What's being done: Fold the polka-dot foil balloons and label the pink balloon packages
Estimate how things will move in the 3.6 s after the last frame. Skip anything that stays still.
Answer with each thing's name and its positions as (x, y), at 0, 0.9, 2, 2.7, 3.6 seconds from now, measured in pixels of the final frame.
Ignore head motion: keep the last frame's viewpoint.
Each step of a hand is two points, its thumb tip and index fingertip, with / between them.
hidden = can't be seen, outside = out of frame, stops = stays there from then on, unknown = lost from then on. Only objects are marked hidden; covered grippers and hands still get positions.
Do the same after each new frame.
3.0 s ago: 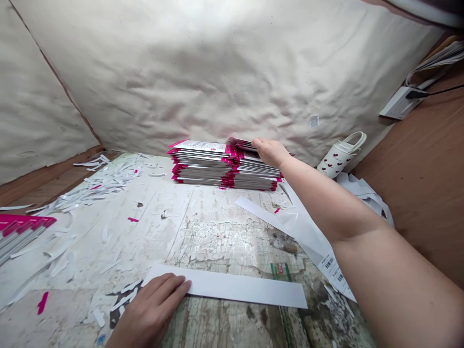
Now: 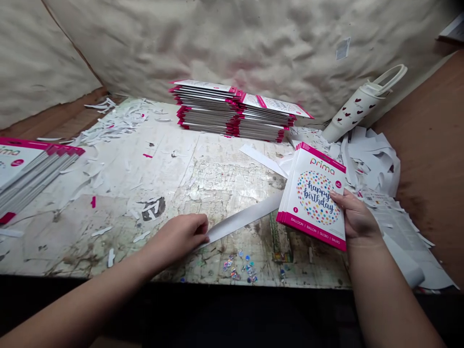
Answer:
bunch of pink balloon packages: (315, 197) (256, 193) stops
white paper band: (243, 217) (227, 198) (227, 198) (227, 198) (210, 202)
barcode label strip: hidden (312, 192) (333, 209) (345, 211) (339, 190)
left hand: (207, 238)/(201, 240) (238, 182)/(232, 182) (336, 172)/(344, 176) (347, 170)/(356, 177) (195, 209)/(184, 209)
right hand: (328, 193)/(324, 182) (310, 174)/(313, 173) (369, 194)/(364, 190) (376, 202)/(375, 194) (284, 197)/(281, 166)

